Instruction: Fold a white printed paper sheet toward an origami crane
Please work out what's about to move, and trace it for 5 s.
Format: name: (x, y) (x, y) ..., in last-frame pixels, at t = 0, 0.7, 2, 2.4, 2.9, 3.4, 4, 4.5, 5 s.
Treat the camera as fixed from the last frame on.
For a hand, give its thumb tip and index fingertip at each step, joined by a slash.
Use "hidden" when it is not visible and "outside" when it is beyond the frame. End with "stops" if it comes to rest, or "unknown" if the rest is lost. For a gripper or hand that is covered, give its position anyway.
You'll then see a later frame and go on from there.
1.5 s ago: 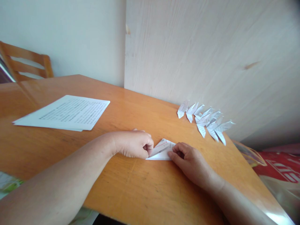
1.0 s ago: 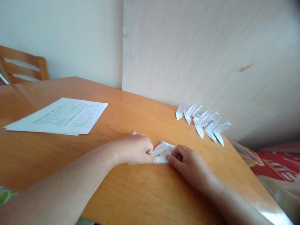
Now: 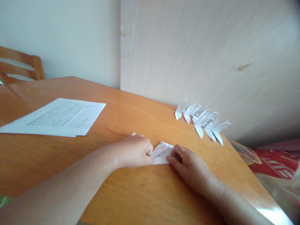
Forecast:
left hand: (154, 160)/(145, 163) (153, 161)/(144, 162) (154, 155)/(160, 155) (152, 164)/(160, 155) (150, 155)/(161, 156) (147, 159)/(160, 156) (160, 161)/(160, 157) (158, 161)/(167, 156) (161, 161)/(169, 158)
right hand: (171, 159)/(175, 161) (171, 158)/(175, 162) (171, 159)/(164, 152) (171, 159)/(164, 153) (171, 159)/(164, 153) (172, 159)/(164, 153) (171, 159)/(164, 152) (171, 157)/(167, 148) (172, 157)/(168, 150)

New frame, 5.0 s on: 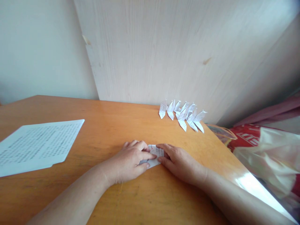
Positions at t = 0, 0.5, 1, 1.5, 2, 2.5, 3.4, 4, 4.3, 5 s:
partly folded white printed paper: (156, 156) (155, 156) (156, 154) (155, 154) (154, 154) (153, 154) (153, 153) (149, 159) (147, 161) (145, 161)
left hand: (150, 165)/(158, 160) (150, 165)/(157, 159) (151, 166)/(158, 160) (149, 164)/(159, 160) (148, 160)/(158, 160) (145, 162)/(158, 160) (148, 162)/(156, 160) (145, 161)/(155, 160) (141, 162)/(155, 143) (136, 169)/(154, 141)
right hand: (161, 158)/(157, 152) (169, 154)/(164, 155) (160, 179)/(156, 176) (156, 183)/(155, 180) (152, 188)/(149, 180) (149, 190)/(142, 180) (146, 197)/(137, 181) (156, 164)/(156, 165) (155, 166)/(156, 164) (147, 170)/(152, 165)

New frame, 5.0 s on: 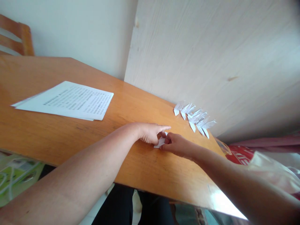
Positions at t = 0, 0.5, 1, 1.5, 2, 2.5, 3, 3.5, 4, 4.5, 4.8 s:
partly folded white printed paper: (161, 141) (161, 142) (160, 143) (163, 142) (166, 141) (167, 141) (168, 140) (166, 140) (169, 136) (177, 116) (181, 118)
left hand: (155, 144)/(172, 129) (156, 146)/(171, 128) (158, 146)/(171, 135) (157, 146)/(170, 133) (157, 146)/(168, 136) (156, 145)/(168, 136) (155, 144)/(168, 136) (165, 137)/(166, 132) (174, 135)/(166, 136) (177, 118)/(172, 118) (181, 122)/(177, 120)
right hand: (162, 149)/(167, 146) (158, 149)/(159, 145) (160, 148)/(161, 147) (168, 148)/(170, 146) (174, 148)/(177, 147) (179, 148)/(178, 146) (180, 146)/(179, 143) (175, 139)/(174, 136) (180, 131)/(180, 131) (187, 128)/(178, 129) (184, 129)/(182, 135)

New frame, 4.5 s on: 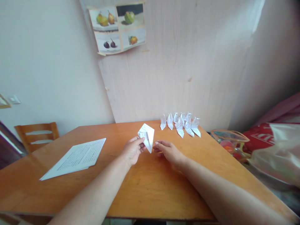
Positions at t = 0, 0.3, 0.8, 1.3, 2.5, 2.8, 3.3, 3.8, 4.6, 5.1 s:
partly folded white printed paper: (147, 136) (151, 136) (147, 137) (145, 137) (144, 137) (143, 137) (144, 137) (154, 150) (160, 153) (157, 158)
left hand: (146, 138)/(145, 139) (152, 139)/(151, 138) (148, 139)/(148, 139) (148, 138)/(147, 139) (147, 138)/(146, 138) (146, 138)/(145, 137) (146, 137)/(146, 138) (158, 149)/(160, 147) (154, 155)/(153, 155) (153, 145)/(151, 146)
right hand: (156, 143)/(154, 146) (157, 144)/(159, 149) (156, 146)/(157, 152) (154, 148)/(156, 154) (154, 151)/(155, 155) (154, 151)/(155, 156) (155, 149)/(156, 154) (160, 140)/(159, 140) (160, 142)/(161, 137) (158, 146)/(159, 149)

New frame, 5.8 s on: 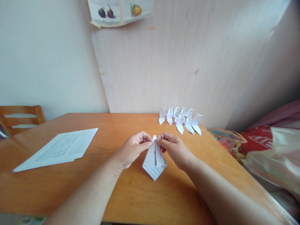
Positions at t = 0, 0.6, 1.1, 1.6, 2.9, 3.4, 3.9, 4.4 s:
partly folded white printed paper: (154, 160) (150, 159) (149, 157) (151, 149) (151, 150) (151, 150) (151, 151) (143, 156)

